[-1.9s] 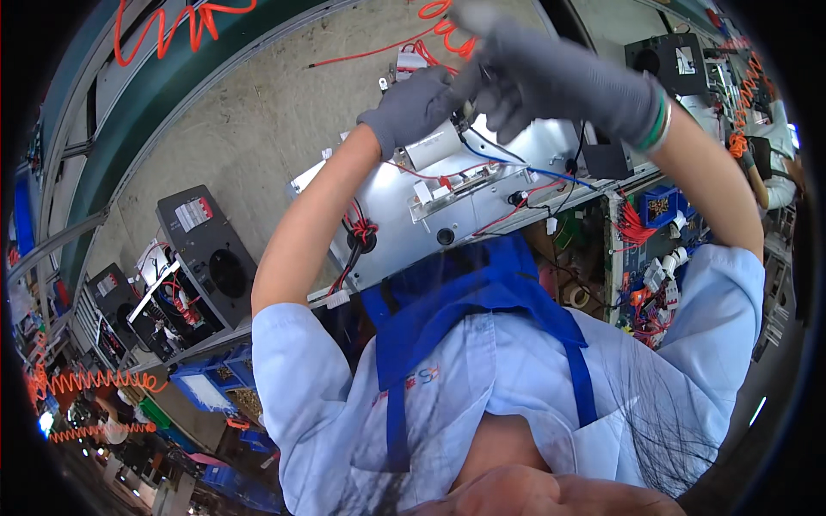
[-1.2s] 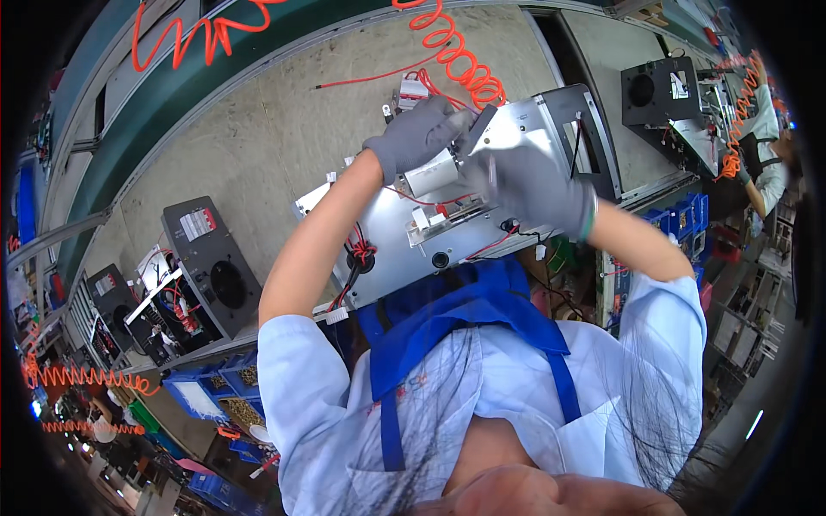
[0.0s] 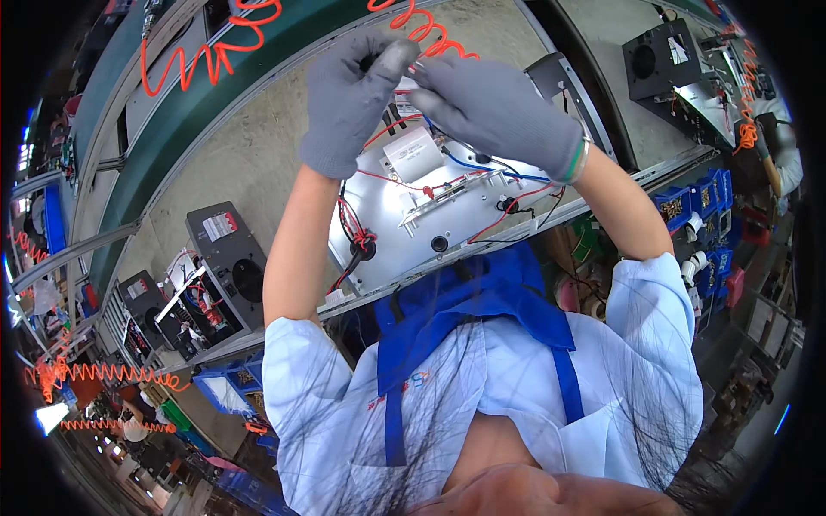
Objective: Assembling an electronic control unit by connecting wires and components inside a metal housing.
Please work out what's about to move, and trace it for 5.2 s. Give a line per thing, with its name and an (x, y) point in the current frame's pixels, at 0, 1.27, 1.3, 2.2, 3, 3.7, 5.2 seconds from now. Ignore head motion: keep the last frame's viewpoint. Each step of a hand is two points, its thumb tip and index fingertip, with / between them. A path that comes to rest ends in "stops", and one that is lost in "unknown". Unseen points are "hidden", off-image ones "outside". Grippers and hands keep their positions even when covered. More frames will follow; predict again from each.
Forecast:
small steel wrench: hidden (471, 164) (471, 165) (462, 147) (432, 67) (468, 162) (475, 140)
thick red wire with ring terminal: (387, 128) (406, 116) (406, 116) (410, 116) (352, 125) stops
left hand: (411, 50)/(410, 48) (401, 111)/(394, 120) (402, 111)/(396, 119) (411, 119)/(403, 119) (441, 119)/(436, 119) (435, 115)/(426, 121) (439, 114)/(430, 123)
right hand: (424, 96)/(440, 92) (501, 206)/(486, 177) (500, 205)/(485, 179) (483, 169)/(480, 149) (421, 74)/(436, 81) (480, 179)/(478, 160) (468, 140)/(469, 124)

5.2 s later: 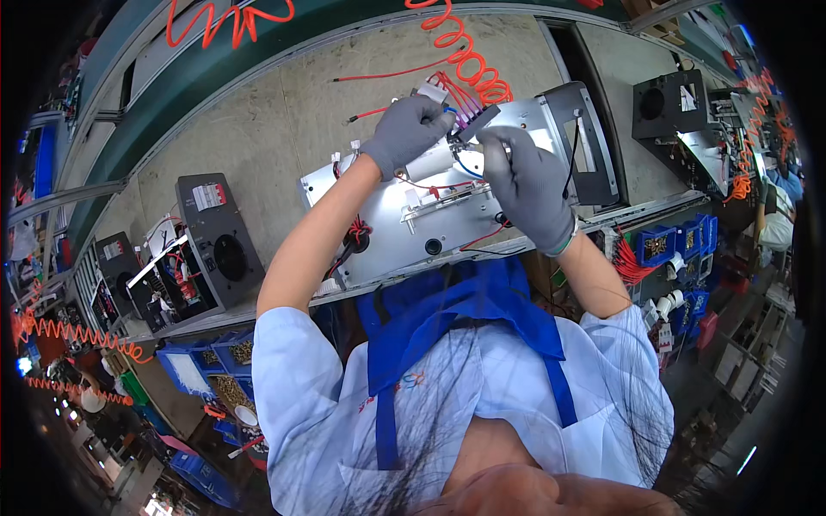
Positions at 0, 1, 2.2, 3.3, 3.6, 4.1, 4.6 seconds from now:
small steel wrench: (490, 148) (457, 113) hidden (491, 254) (297, 309) (249, 339) (250, 350)
left hand: (452, 119)/(440, 127) (446, 119)/(440, 120) (450, 130)/(444, 130) (308, 240)/(329, 216) (288, 294)/(307, 288) (269, 336)/(272, 333) (236, 360)/(236, 349)
right hand: (484, 146)/(488, 132) (446, 59)/(459, 79) (448, 79)/(460, 90) (455, 255)/(430, 231) (368, 343)/(339, 326) (401, 263)/(378, 246) (427, 116)/(407, 98)

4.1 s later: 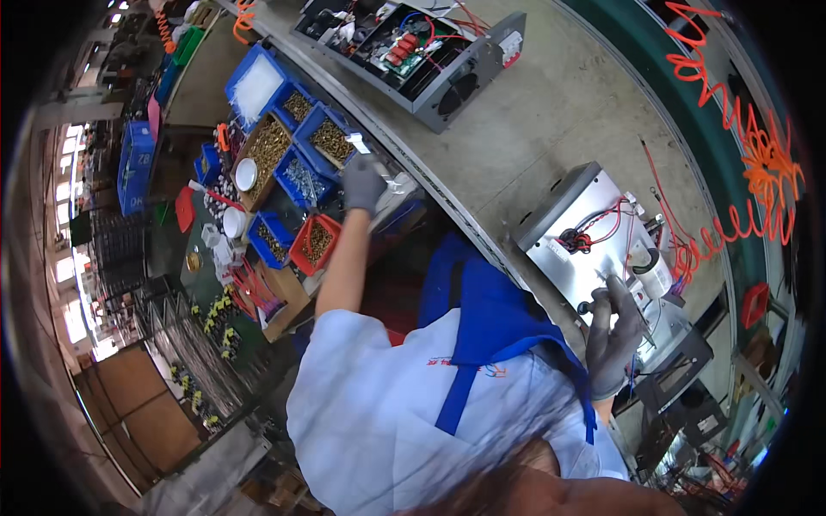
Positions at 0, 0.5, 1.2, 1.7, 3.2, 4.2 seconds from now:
small steel wrench: (360, 146) (360, 156) (360, 176) (360, 176) (360, 176) hidden
long thin red wire with white connector: (630, 243) (630, 243) (648, 278) (736, 364) (674, 207) (684, 250)
thick red wire with ring terminal: (676, 219) (676, 219) (676, 219) (676, 219) (655, 239) (642, 229)
left hand: (367, 164)/(369, 165) (330, 143)/(338, 137) (637, 247)/(631, 240) (655, 258)/(663, 251) (703, 224)/(700, 215) (683, 244)/(681, 244)
right hand: (602, 305)/(610, 281) (708, 288)/(714, 269) (648, 246)/(643, 246) (784, 366)/(778, 350) (686, 246)/(686, 242) (686, 287)/(682, 281)

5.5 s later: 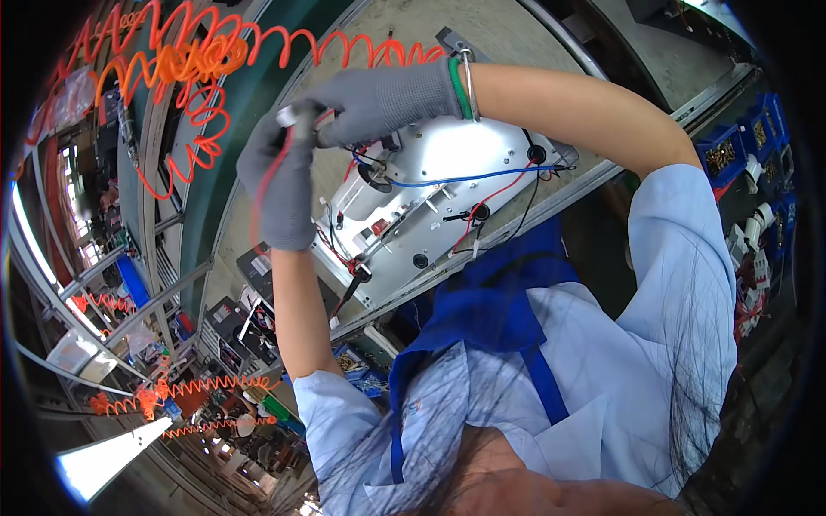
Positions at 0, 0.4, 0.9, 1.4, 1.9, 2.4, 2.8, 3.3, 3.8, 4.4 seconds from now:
small steel wrench: (348, 371) (348, 371) (348, 371) (348, 371) (348, 371) (348, 371) (348, 371) (346, 375) (346, 370) (346, 354)
long thin red wire with white connector: (274, 170) (255, 172) (256, 273) (308, 246) (309, 241) hidden hidden hidden hidden hidden
black terminal block with purple and red wires: hidden (380, 140) (383, 131) (384, 123) stops
left hand: (295, 108)/(303, 104) (196, 204)/(213, 173) (226, 328)/(217, 311) (279, 276)/(281, 272) (284, 271)/(284, 274) (312, 326)/(314, 325) (370, 376)/(376, 379) (353, 365)/(361, 370) (363, 358)/(369, 354) (355, 330)/(367, 325)
right hand: (325, 127)/(297, 105) (302, 160)/(287, 148) (286, 233)/(284, 226) (284, 110)/(273, 87) (563, 86)/(559, 74) (566, 17)/outside (395, 181)/(373, 155) (336, 329)/(320, 328) (353, 348)/(337, 346) (394, 304)/(387, 294)

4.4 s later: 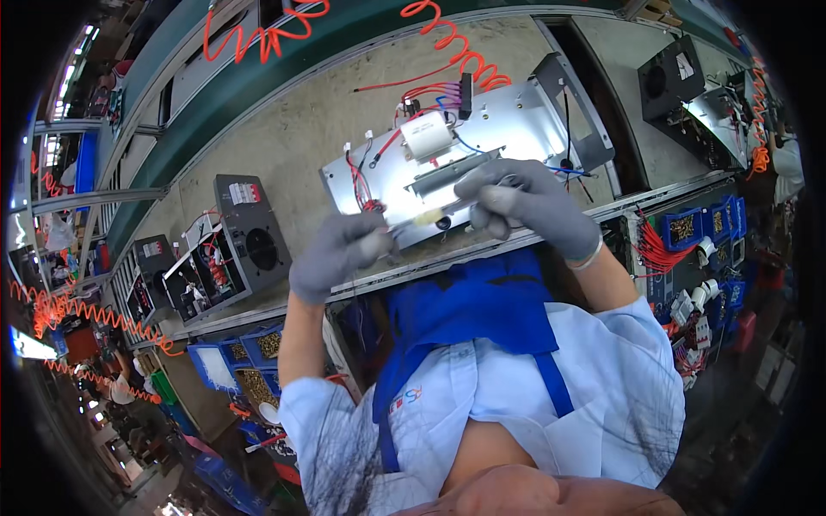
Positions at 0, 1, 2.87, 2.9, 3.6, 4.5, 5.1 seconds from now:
small steel wrench: (429, 217) (463, 118) (503, 127) (503, 129) (486, 135) (461, 138) (506, 143)
white cylindrical capacitor: (427, 135) (427, 152) (411, 148) (410, 147) (402, 151) (421, 150) (416, 149)
left hand: (387, 241)/(390, 250) (458, 102)/(453, 110) (446, 101)/(434, 103) (442, 100)/(432, 103) (434, 93)/(428, 101) (445, 97)/(439, 109) (435, 93)/(431, 107)
right hand: (482, 193)/(460, 195) (486, 131)/(487, 131) (518, 145)/(517, 138) (520, 144)/(518, 138) (509, 150)/(508, 150) (478, 168)/(477, 161) (522, 157)/(522, 154)

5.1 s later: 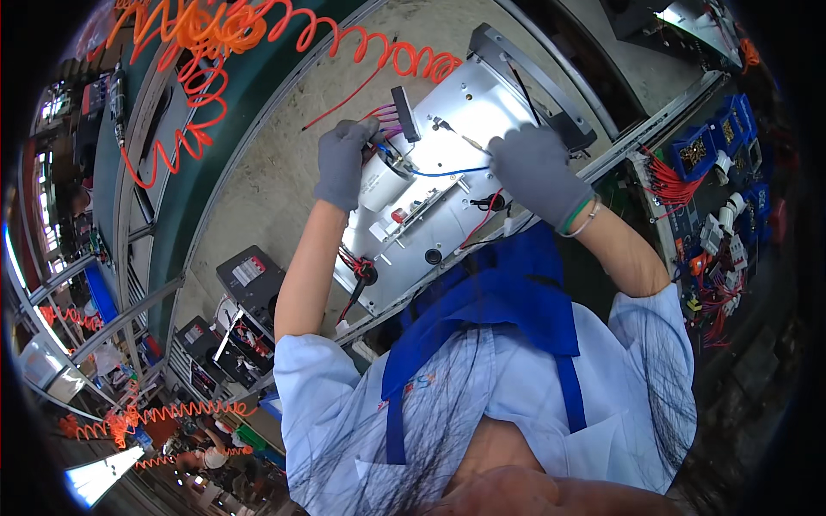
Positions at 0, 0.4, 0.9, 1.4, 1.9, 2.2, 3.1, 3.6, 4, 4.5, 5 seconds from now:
small steel wrench: (472, 142) hidden hidden hidden (463, 131) (407, 157) (399, 165) (408, 171) (412, 170) (411, 175) hidden
black terminal block with purple and red wires: (405, 114) (405, 114) (405, 114) (405, 114) (405, 114) (405, 114) (402, 108) (393, 91) (404, 119) (404, 119) hidden
left hand: (373, 121)/(376, 137) (365, 136)/(372, 146) (375, 147)/(376, 153) (375, 138)/(372, 148) (400, 133)/(409, 145) (404, 126)/(405, 133) (402, 122)/(406, 124) (400, 125)/(396, 125) (394, 124)/(388, 126) (401, 169)/(389, 142) (414, 186)/(404, 150)
right hand: (495, 156)/(494, 149) (401, 144)/(372, 122) (405, 153)/(395, 141) (459, 129)/(457, 120) (490, 150)/(495, 148) (432, 167)/(437, 160) (428, 201)/(427, 191) (444, 211)/(442, 203) (451, 210)/(450, 200) (437, 216)/(434, 201) (365, 158)/(378, 148)

